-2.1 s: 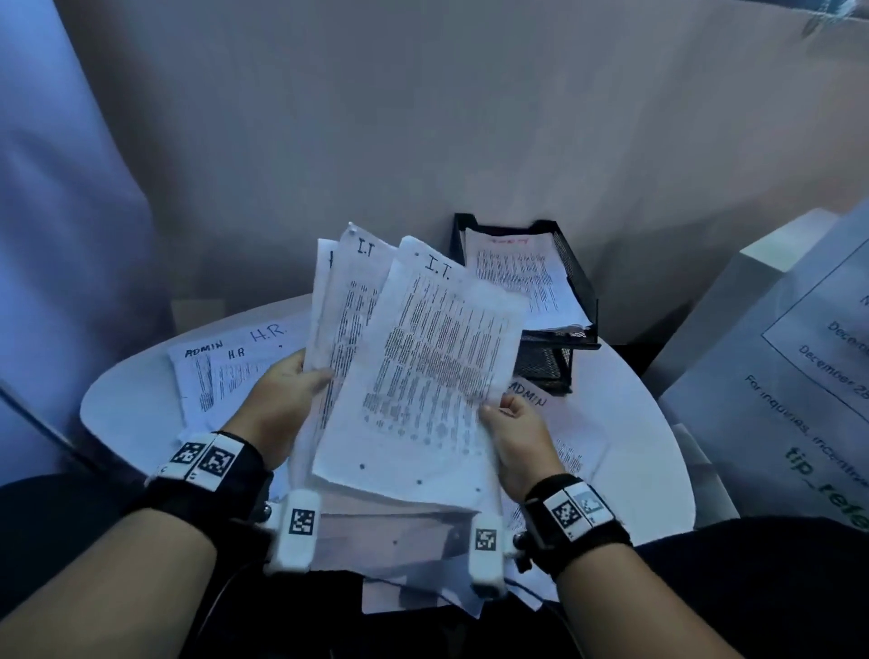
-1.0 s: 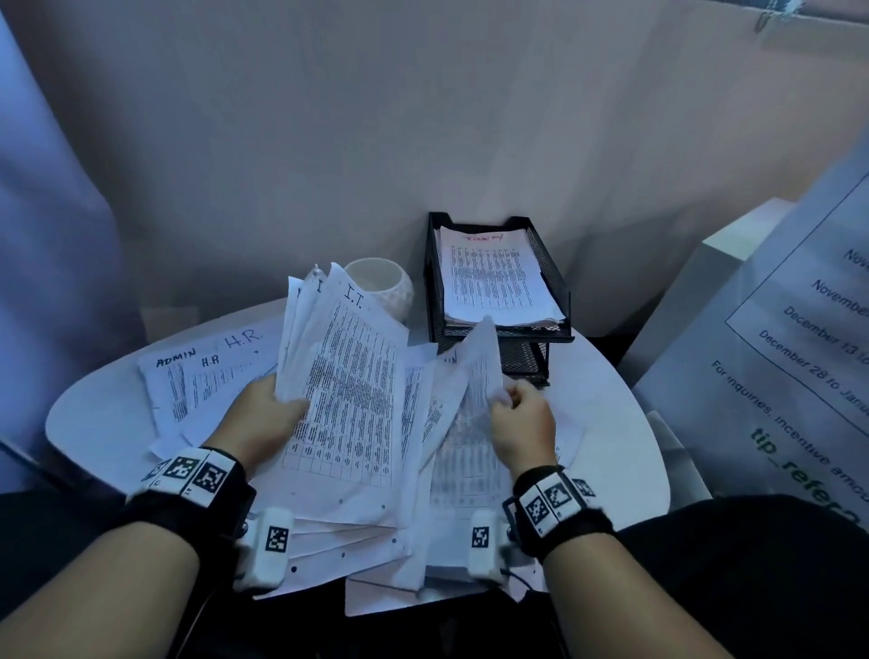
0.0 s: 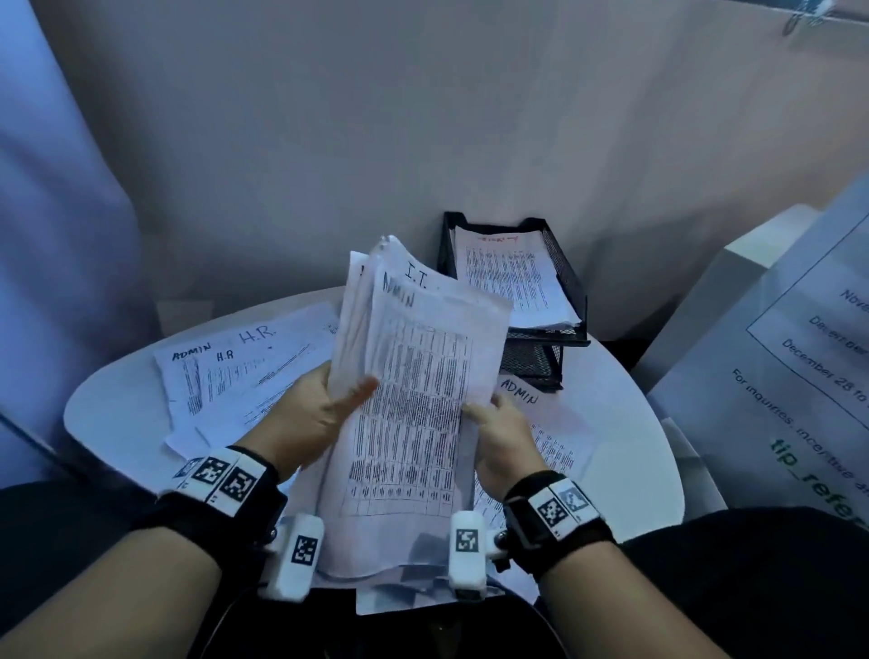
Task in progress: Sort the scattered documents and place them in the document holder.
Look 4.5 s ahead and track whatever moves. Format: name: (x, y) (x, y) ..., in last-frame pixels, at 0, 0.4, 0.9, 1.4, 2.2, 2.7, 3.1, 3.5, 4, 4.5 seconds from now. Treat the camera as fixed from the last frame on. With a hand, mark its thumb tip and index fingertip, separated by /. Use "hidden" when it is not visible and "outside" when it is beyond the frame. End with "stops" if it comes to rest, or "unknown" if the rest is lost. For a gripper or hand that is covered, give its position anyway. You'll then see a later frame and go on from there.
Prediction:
stack of printed papers: (405, 408) (411, 341) (397, 385) (366, 347) (510, 275) (499, 263) (502, 272) stops
printed papers marked ADMIN: (543, 442) (543, 442) (543, 442) (543, 442) (543, 442) (543, 442) (543, 442) (543, 442) (502, 464) (436, 415)
left hand: (384, 375)/(373, 380) (355, 382)/(363, 372) (349, 390)/(354, 386) (334, 349)/(331, 362) (347, 361)/(353, 361) (336, 360)/(344, 360) (339, 361)/(345, 361) (348, 384)/(355, 384) (352, 409)/(360, 408) (355, 389)/(348, 372)
right hand: (463, 402)/(465, 393) (474, 371)/(478, 359) (452, 403)/(473, 382) (446, 436)/(452, 436) (534, 327)/(534, 324) (519, 308)/(520, 304) (524, 336)/(525, 329) (556, 453)/(578, 449) (554, 453)/(558, 448) (476, 367)/(469, 370)

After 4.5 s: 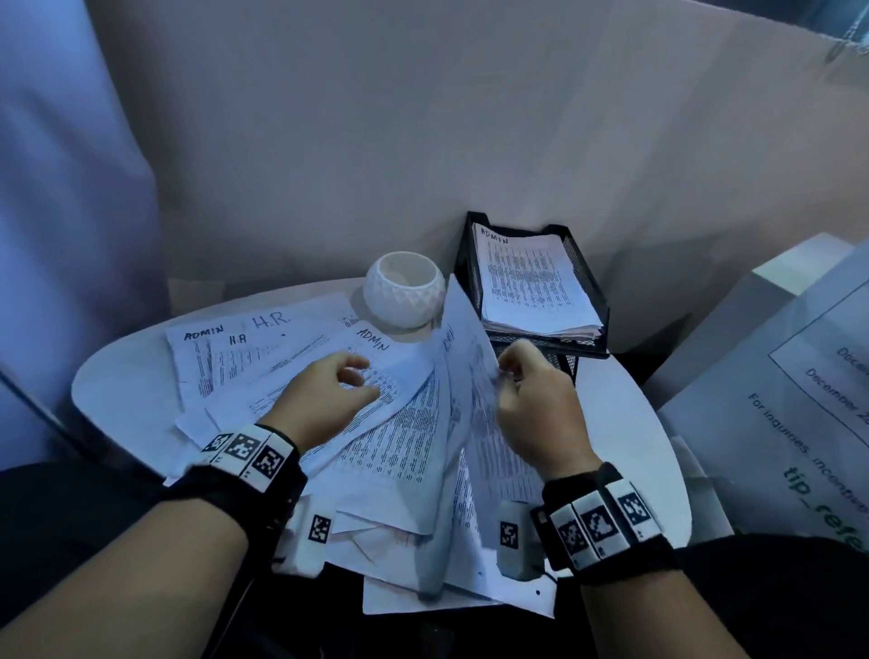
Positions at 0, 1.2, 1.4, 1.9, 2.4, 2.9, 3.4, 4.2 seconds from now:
printed papers marked ADMIN: (475, 421) (276, 265) (275, 263) (322, 305) (375, 353) (415, 405) (338, 346) (312, 347)
printed sheet marked ADMIN: (360, 380) (360, 380) (352, 392) (463, 403) (507, 370) (432, 415) (351, 345) hidden
unlabelled printed sheet: (396, 448) (396, 448) (396, 448) (396, 448) (396, 448) (396, 448) (396, 448) (464, 379)
left hand: (379, 386)/(371, 367) (257, 280)/(267, 284) (251, 281)/(262, 282) (295, 294)/(303, 313) (341, 345)/(359, 341) (401, 390)/(395, 391) (304, 337)/(312, 341) (264, 333)/(278, 335)
right hand: (505, 374)/(499, 375) (348, 411)/(345, 407) (374, 401)/(371, 394) (517, 406)/(506, 396) (565, 391)/(552, 373) (477, 416)/(476, 407) (452, 442)/(469, 441) (517, 392)/(512, 394)

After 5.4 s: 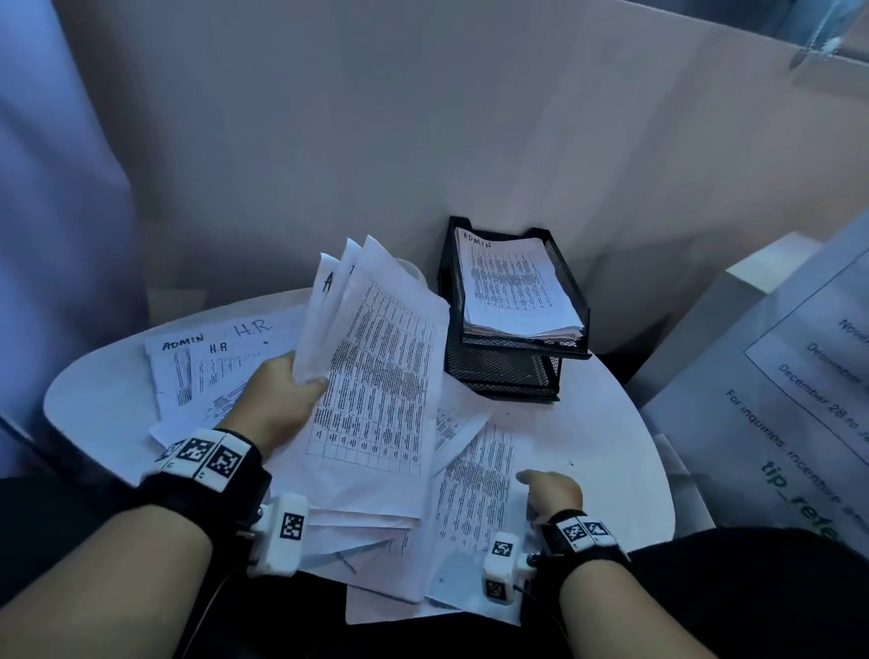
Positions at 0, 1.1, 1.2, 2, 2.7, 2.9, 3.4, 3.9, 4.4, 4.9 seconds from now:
printed papers marked ADMIN: (369, 387) (397, 385) (404, 395) (329, 339) (337, 363) (364, 371) (412, 420) (433, 375) (401, 394) (383, 346)
printed sheet marked TASK LIST: (478, 503) (431, 385) (415, 399) (336, 338) (342, 363) (368, 371) hidden hidden hidden hidden
printed sheet marked IT: (455, 421) hidden hidden (424, 417) (522, 365) (511, 372) (423, 427) hidden hidden hidden
left hand: (325, 375)/(324, 377) (335, 365)/(347, 373) (345, 354)/(356, 378) (267, 337)/(272, 339) (282, 355)/(291, 360) (316, 368)/(323, 368) (360, 356)/(371, 378) (368, 389)/(367, 383) (347, 394)/(340, 409) (340, 353)/(343, 365)
right hand: (513, 478)/(528, 483) (491, 398)/(496, 401) (477, 407)/(479, 405) (444, 421)/(456, 418) (554, 358)/(556, 360) (564, 366)/(568, 363) (483, 414)/(476, 409) (486, 383)/(500, 360) (459, 416)/(482, 394) (439, 448)/(444, 447)

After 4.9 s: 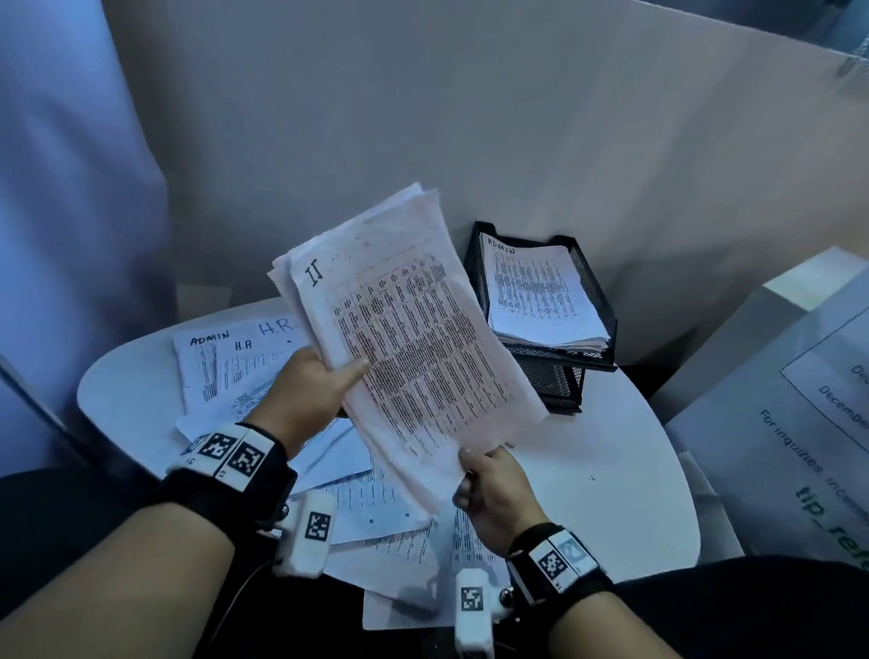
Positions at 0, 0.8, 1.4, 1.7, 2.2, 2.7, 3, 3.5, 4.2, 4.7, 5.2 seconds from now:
printed papers marked ADMIN: (407, 351) (546, 295) stops
printed papers marked H.R: (380, 500) (380, 500) (380, 500) (380, 500) (380, 500) (392, 454) (460, 408) (400, 406) (373, 421) (383, 387) (399, 407)
printed sheet marked IT: hidden (467, 520) (467, 520) (467, 520) (467, 520) (467, 520) (467, 520) (467, 520) (505, 455) (487, 389) (415, 413)
left hand: (366, 357)/(369, 369) (375, 361)/(378, 369) (368, 359)/(370, 365) (367, 359)/(370, 365) (355, 358)/(359, 364) (357, 371)/(360, 378) (366, 393)/(369, 399) (343, 406)/(344, 415) (326, 415)/(333, 417) (361, 406)/(366, 406) (355, 400)/(355, 400)
right hand: (460, 456)/(466, 455) (543, 345)/(543, 336) (528, 337)/(528, 330) (503, 355)/(499, 355) (407, 447)/(425, 433) (457, 435)/(452, 441) (525, 421)/(523, 430) (479, 453)/(481, 447) (541, 412)/(544, 422) (552, 400)/(541, 390) (475, 446)/(477, 439)

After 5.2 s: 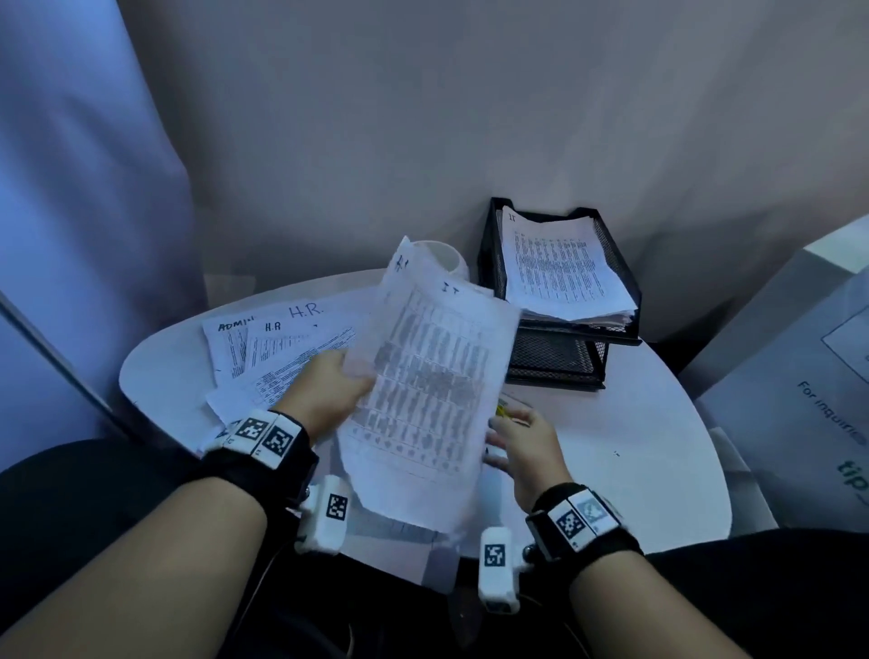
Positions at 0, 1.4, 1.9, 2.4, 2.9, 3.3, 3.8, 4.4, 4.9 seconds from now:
printed papers marked H.R: (414, 380) (407, 348) (305, 265) (249, 243) (233, 247) (286, 268) (398, 362) (394, 387) (393, 384)
printed sheet marked Admin and 22: hidden (451, 362) (325, 265) (269, 243) (258, 249) (310, 273) (402, 363) (390, 387) (392, 381)
printed sheet with small black H.R: (276, 348) (276, 348) hidden hidden hidden (439, 391) (501, 478) (475, 534) (475, 534)
printed sheet with large blue H.R.: (319, 319) (319, 319) hidden hidden hidden hidden (502, 349) (524, 386) (553, 317)
left hand: (373, 377)/(374, 377) (382, 335)/(398, 358) (290, 275)/(289, 287) (236, 260)/(240, 260) (231, 264)/(237, 261) (277, 285)/(280, 290) (347, 363)/(356, 360) (336, 387)/(348, 386) (348, 385)/(354, 382)
right hand: (494, 421)/(497, 414) (510, 380)/(506, 377) (455, 390)/(455, 385) (394, 391)/(401, 401) (403, 358)/(408, 357) (508, 351)/(502, 350) (567, 431)/(575, 432) (592, 399)/(598, 409) (613, 374)/(621, 363)

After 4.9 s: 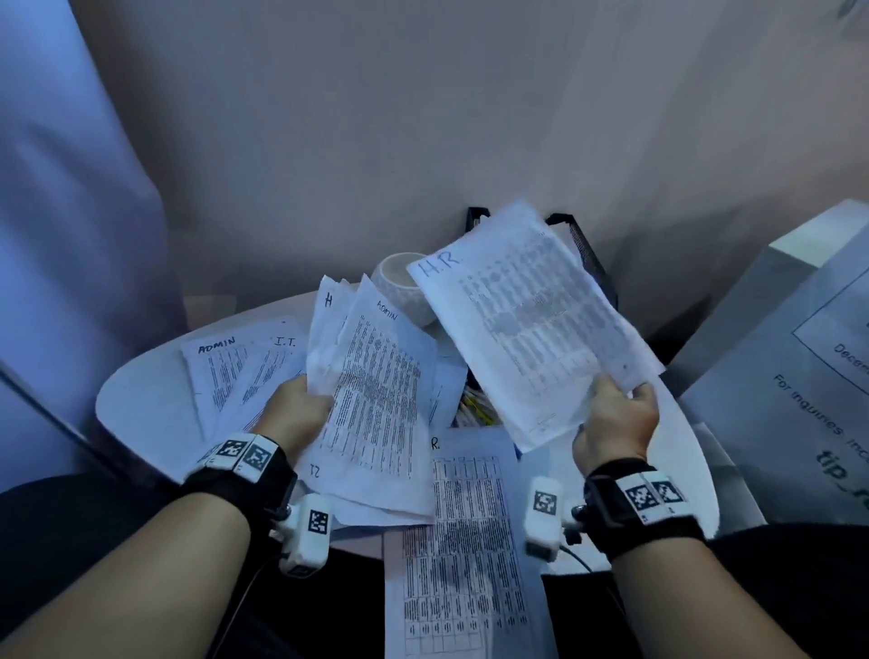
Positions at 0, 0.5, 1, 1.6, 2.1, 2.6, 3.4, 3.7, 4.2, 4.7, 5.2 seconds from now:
printed papers marked H.R: (369, 401) (397, 436) (393, 428) (379, 409) (396, 367) (425, 427) (454, 410) (446, 346) (435, 398) (429, 391) (437, 391)
printed sheet with small black H.R: (462, 550) (462, 550) (462, 550) (516, 461) (474, 429) (472, 487) (425, 467) hidden hidden hidden hidden
printed sheet with large blue H.R.: (532, 323) (402, 409) (391, 412) (377, 396) (400, 332) hidden hidden hidden hidden hidden hidden
left hand: (329, 403)/(336, 400) (342, 368)/(370, 399) (341, 441)/(342, 433) (324, 432)/(328, 429) (350, 416)/(351, 411) (396, 440)/(398, 435) (396, 425)/(390, 428) (375, 372)/(380, 369) (373, 387)/(369, 364) (366, 377)/(374, 364) (377, 390)/(385, 374)
right hand: (592, 378)/(599, 366) (463, 489)/(453, 471) (504, 443)/(514, 449) (557, 396)/(549, 392) (552, 396)/(546, 388) (507, 441)/(500, 454) (488, 438)/(489, 429) (498, 370)/(495, 354) (497, 400)/(508, 365) (514, 378)/(514, 365) (505, 400)/(500, 391)

